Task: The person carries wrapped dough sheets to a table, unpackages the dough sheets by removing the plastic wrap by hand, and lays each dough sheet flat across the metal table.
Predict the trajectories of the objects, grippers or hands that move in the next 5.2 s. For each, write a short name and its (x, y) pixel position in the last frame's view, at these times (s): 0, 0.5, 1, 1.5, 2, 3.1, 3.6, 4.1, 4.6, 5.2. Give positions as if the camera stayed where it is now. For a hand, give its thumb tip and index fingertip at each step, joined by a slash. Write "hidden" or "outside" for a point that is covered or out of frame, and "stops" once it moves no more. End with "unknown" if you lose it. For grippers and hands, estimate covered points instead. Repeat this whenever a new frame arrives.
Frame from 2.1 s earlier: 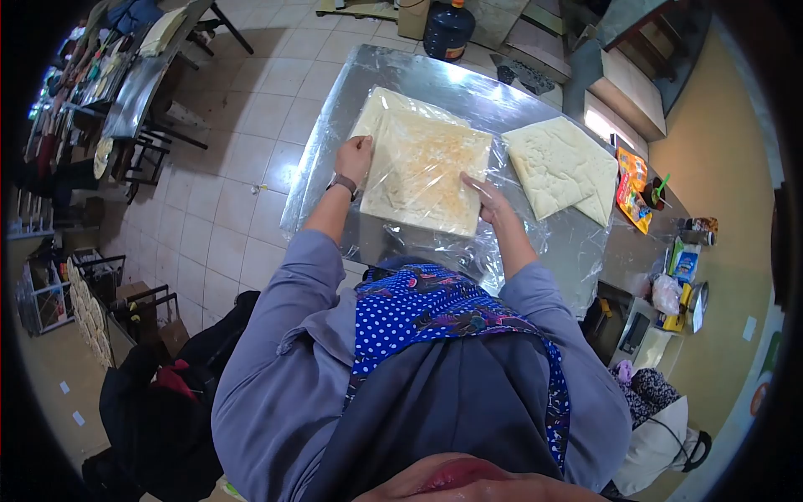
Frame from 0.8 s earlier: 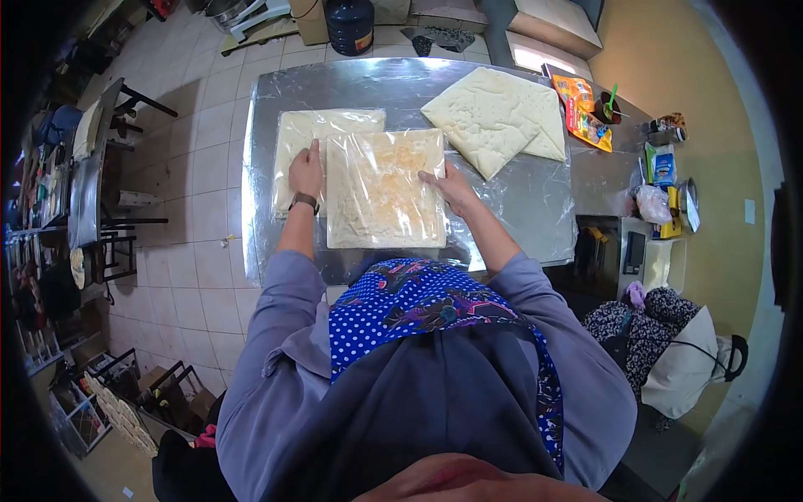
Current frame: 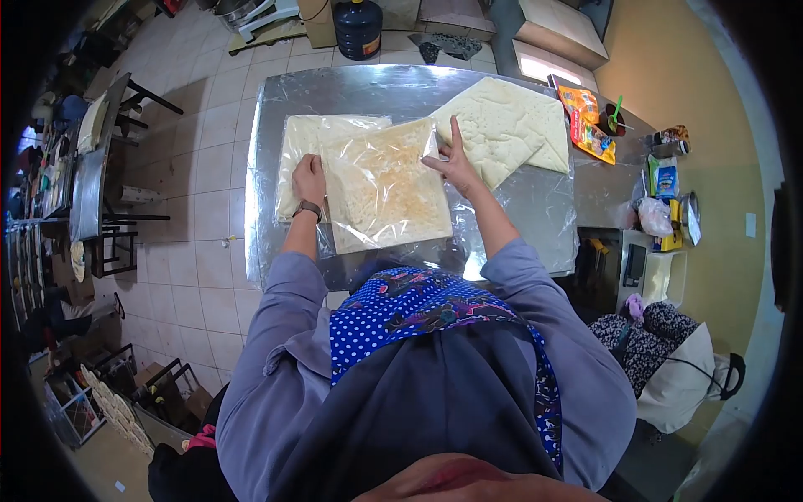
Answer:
square dough sheet with browned underside: (386, 186) (386, 189) (399, 197) (396, 194) (455, 186) (513, 132) stops
pale square dough sheet: (310, 138) (310, 138) (310, 138) (310, 138) (310, 138) (310, 138) (310, 138) (359, 120) (338, 160) (351, 176)
clear plastic wrap: (378, 183) (375, 188) (384, 199) (375, 195) (397, 183) (434, 202) (448, 210) stops
clear plastic wrap: (310, 138) (310, 138) (310, 138) (310, 138) (310, 138) (310, 138) (310, 138) (357, 121) (338, 161) (353, 179)
left hand: (316, 156)/(316, 157) (304, 154)/(304, 155) (329, 215)/(326, 219) (327, 204)/(315, 188) (343, 181)/(321, 156) (392, 212)/(389, 182) (357, 217)/(362, 179) (336, 124)/(335, 111) (288, 71)/(292, 65) (322, 224)/(311, 223)
right hand: (421, 163)/(447, 126) (421, 173)/(424, 161) (435, 192)/(440, 183) (430, 181)/(433, 173) (486, 171)/(490, 156) (500, 181)/(510, 160) (437, 244)/(439, 211) (445, 203)/(452, 174) (399, 160)/(400, 147) (420, 187)/(423, 182)

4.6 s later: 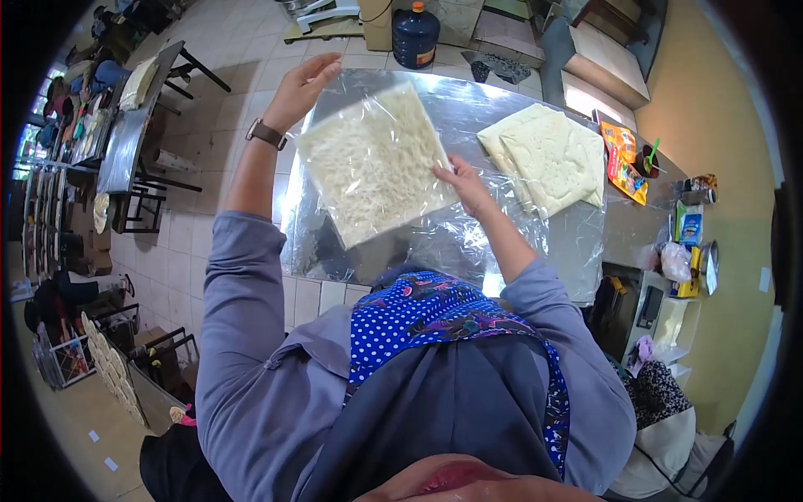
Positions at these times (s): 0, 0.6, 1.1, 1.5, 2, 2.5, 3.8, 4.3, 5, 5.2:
pale square dough sheet: (374, 163) (381, 177) (387, 185) (375, 173) (375, 173) (375, 173) (353, 182) (353, 189) (387, 184) (380, 183)
clear plastic wrap: (374, 163) (381, 176) (395, 183) (418, 170) (406, 177) (388, 186) (338, 191) (337, 199) (366, 187) (367, 183)
left hand: (337, 71)/(341, 65) (349, 223)/(339, 220) (401, 192)/(400, 166) (386, 166)/(374, 140) (405, 199)/(400, 171) (413, 204)/(411, 200) (294, 216)/(297, 217) (307, 220)/(307, 219) (313, 172)/(315, 167) (329, 139)/(334, 141)
right hand: (433, 172)/(435, 160) (450, 202)/(454, 197) (447, 156)/(444, 153) (495, 173)/(498, 163) (468, 195)/(468, 186) (446, 216)/(445, 210) (407, 192)/(407, 180) (400, 189)/(403, 174) (426, 165)/(428, 165) (421, 175)/(419, 171)

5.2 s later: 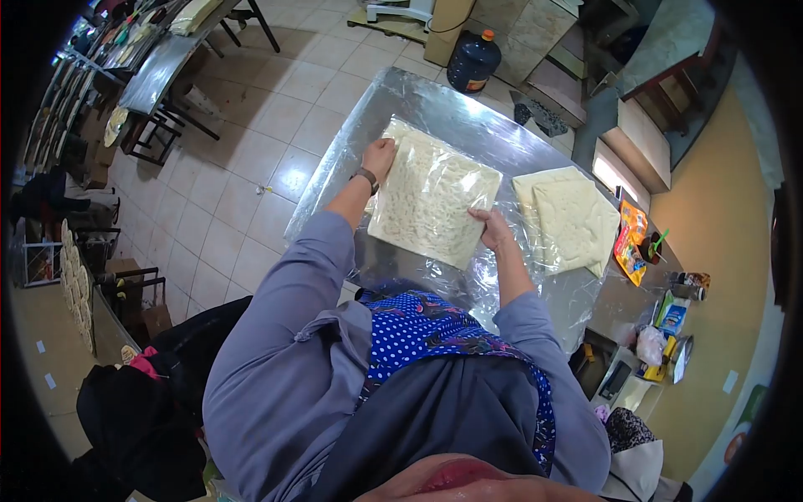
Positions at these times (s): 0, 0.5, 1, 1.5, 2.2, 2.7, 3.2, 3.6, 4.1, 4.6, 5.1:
pale square dough sheet: (433, 198) (434, 205) (424, 195) (408, 208) (421, 211) (581, 240) (572, 224) stops
square dough sheet with browned underside: (418, 183) (418, 183) (418, 183) (418, 183) (418, 183) (418, 183) (418, 183) (418, 183) (418, 183) (418, 183) (411, 117)
clear plastic wrap: (474, 276) (474, 276) (474, 276) (474, 276) (474, 276) (474, 276) (474, 276) (474, 276) (474, 276) (486, 267) (429, 233)
clear plastic wrap: (430, 196) (434, 202) (414, 193) (396, 211) (411, 212) (421, 210) (412, 216) (438, 222) (496, 250) (493, 269) (437, 237)
clear plastic wrap: (418, 182) (418, 182) (418, 182) (418, 182) (418, 182) (418, 182) (418, 182) (418, 182) (418, 182) (418, 182) (408, 115)
left hand: (394, 138)/(396, 142) (405, 130)/(404, 137) (361, 121)/(364, 129) (338, 209)/(340, 217) (375, 181)/(373, 161) (384, 188)/(374, 161) (366, 192)/(346, 167) (378, 205)/(376, 191) (417, 252)/(427, 221) (412, 230)/(437, 222) (381, 87)/(391, 64)
right hand: (472, 203)/(467, 198) (486, 196)/(485, 188) (482, 192)/(487, 181) (457, 220)/(452, 223) (462, 209)/(463, 204) (612, 225)/(614, 212) (475, 220)/(486, 213) (501, 227)/(499, 213) (529, 278)/(538, 261) (472, 305)/(473, 279) (443, 270)/(435, 254)

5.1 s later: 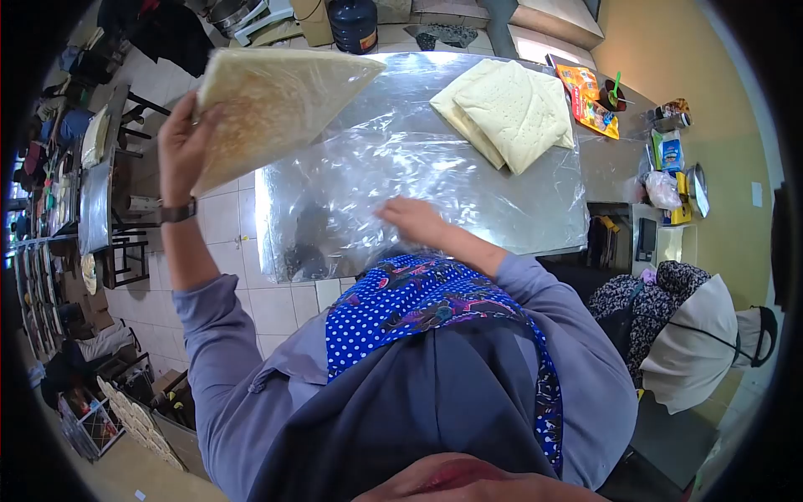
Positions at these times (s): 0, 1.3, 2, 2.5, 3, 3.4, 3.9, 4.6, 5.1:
square dough sheet with browned underside: (276, 110) (338, 181) (361, 203) (341, 177) (354, 188) (379, 215) stops
clear plastic wrap: (376, 195) hidden (344, 243) stops
clear plastic wrap: (276, 110) (339, 180) (360, 204) (341, 177) (349, 186) (375, 210) (385, 211) (395, 201) (401, 201)
left hand: (219, 110)/(218, 87) (305, 108)/(319, 108) (309, 245)/(302, 232) (322, 258)/(300, 234) (324, 259)/(317, 238) (296, 251)/(286, 234) (359, 205)/(345, 180) unknown
right hand: (400, 221)/(383, 211) (409, 193)/(401, 174) (406, 206)/(408, 192) (372, 186)/(366, 153) (354, 137)/(313, 134) (352, 135)/(348, 128) (408, 154)/(407, 149) (435, 128)/(430, 122) (457, 179)/(451, 177)

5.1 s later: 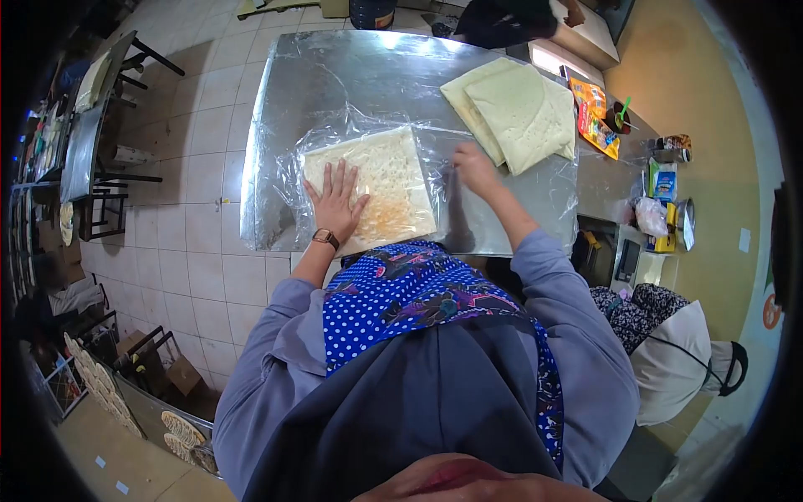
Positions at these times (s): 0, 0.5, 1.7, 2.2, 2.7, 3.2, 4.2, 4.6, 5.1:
square dough sheet with browned underside: (371, 190) (371, 190) (368, 189) (381, 188) (373, 189) (413, 185) (526, 143) (376, 17) (338, 79)
clear plastic wrap: (320, 141) (320, 141) (320, 141) (320, 141) (320, 141) (320, 141) (371, 177) (289, 191) (174, 288)
clear plastic wrap: (395, 182) (391, 189) (365, 195) (371, 197) (361, 192) (351, 189) (373, 177) hidden hidden
right hand: (457, 169)/(451, 165) (466, 207)/(463, 201) (413, 199)/(419, 195) (424, 191)/(422, 182) (404, 178)/(407, 176) (451, 182)/(450, 176) (543, 134)/(547, 113) (378, 8)/outside (383, 103)/(399, 81)

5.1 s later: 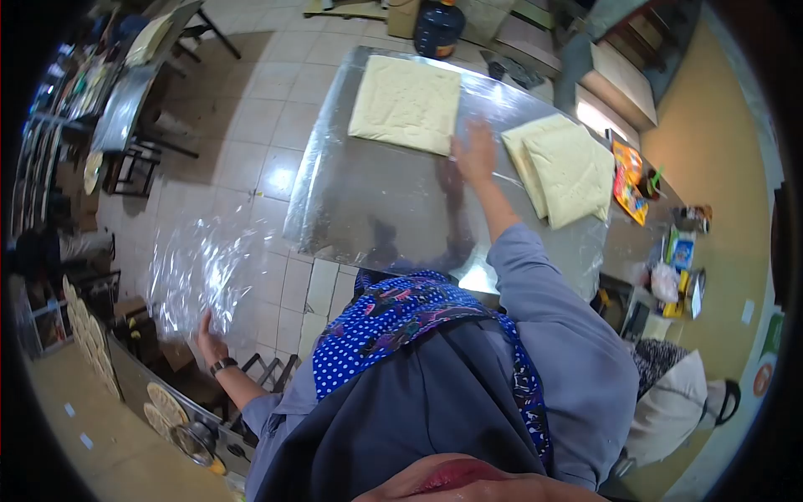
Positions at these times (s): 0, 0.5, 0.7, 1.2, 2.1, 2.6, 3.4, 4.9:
square dough sheet with browned underside: hidden hidden (559, 166) (559, 166) (559, 166) (559, 166) (558, 173) (556, 259)
pale square dough sheet: (571, 172) (568, 170) (551, 181) (554, 167) (448, 228) (401, 209) stops
pale square dough sheet: (516, 143) (516, 143) (516, 143) (516, 143) (516, 143) (516, 143) (516, 143) (539, 156)
clear plastic wrap: (207, 270) (234, 288) (238, 282) (241, 276) (246, 268) (260, 289) (284, 313) (318, 373)
left hand: (209, 312)/(205, 309) (229, 303)/(225, 307) (235, 294)/(231, 298) (238, 288)/(235, 291) (246, 286)/(243, 289) (255, 298)/(253, 300) (269, 325)/(267, 328) (308, 378)/(303, 382)
right hand: (456, 141)/(473, 123) (577, 196)/(572, 202) (556, 209)/(553, 209) (547, 196)/(557, 213) (477, 273)/(488, 270) (429, 242)/(456, 221) (581, 205)/(581, 204) (572, 155)/(572, 149)

